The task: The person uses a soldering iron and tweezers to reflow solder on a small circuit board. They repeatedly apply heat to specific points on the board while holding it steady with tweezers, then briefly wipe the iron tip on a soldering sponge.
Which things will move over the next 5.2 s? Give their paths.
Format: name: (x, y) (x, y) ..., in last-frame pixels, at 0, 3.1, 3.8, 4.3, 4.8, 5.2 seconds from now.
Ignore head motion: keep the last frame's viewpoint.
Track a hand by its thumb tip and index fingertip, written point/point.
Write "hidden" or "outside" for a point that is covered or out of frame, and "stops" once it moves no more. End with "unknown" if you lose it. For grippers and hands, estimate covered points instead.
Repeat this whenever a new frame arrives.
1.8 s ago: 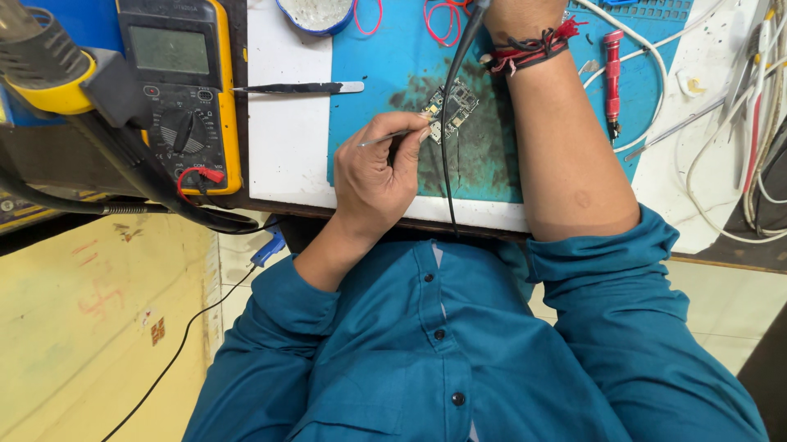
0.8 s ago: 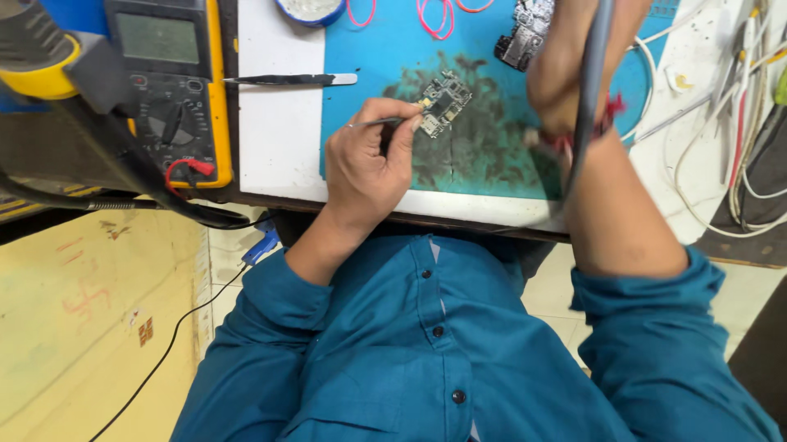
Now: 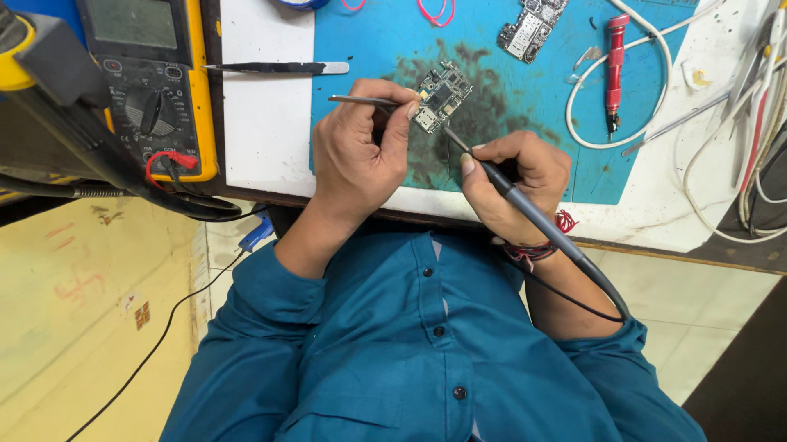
grey soldering iron: (523, 204) hidden hidden hidden hidden (529, 121)
left hand: (414, 100)/(407, 97) (407, 107)/(401, 102) (411, 106)/(405, 101) (411, 108)/(404, 100) (416, 114)/(405, 106) (419, 116)/(407, 110)

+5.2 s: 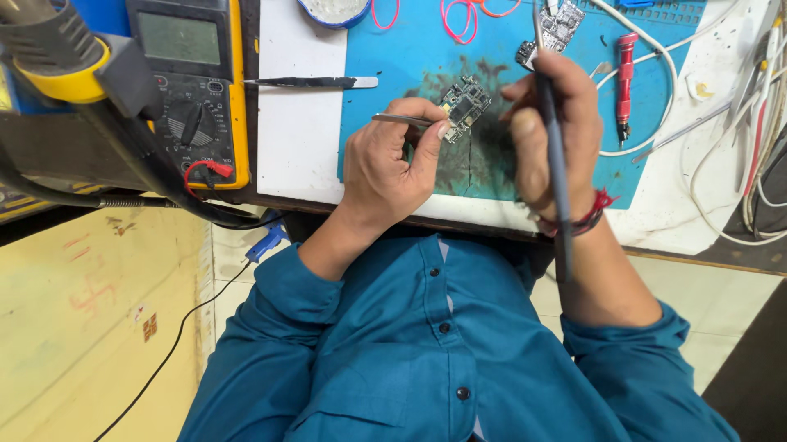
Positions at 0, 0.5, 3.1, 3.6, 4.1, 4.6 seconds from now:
grey soldering iron: (551, 129) (548, 164) hidden hidden hidden (550, 199)
right hand: (526, 111)/(547, 64) (519, 128)/(535, 94) unknown

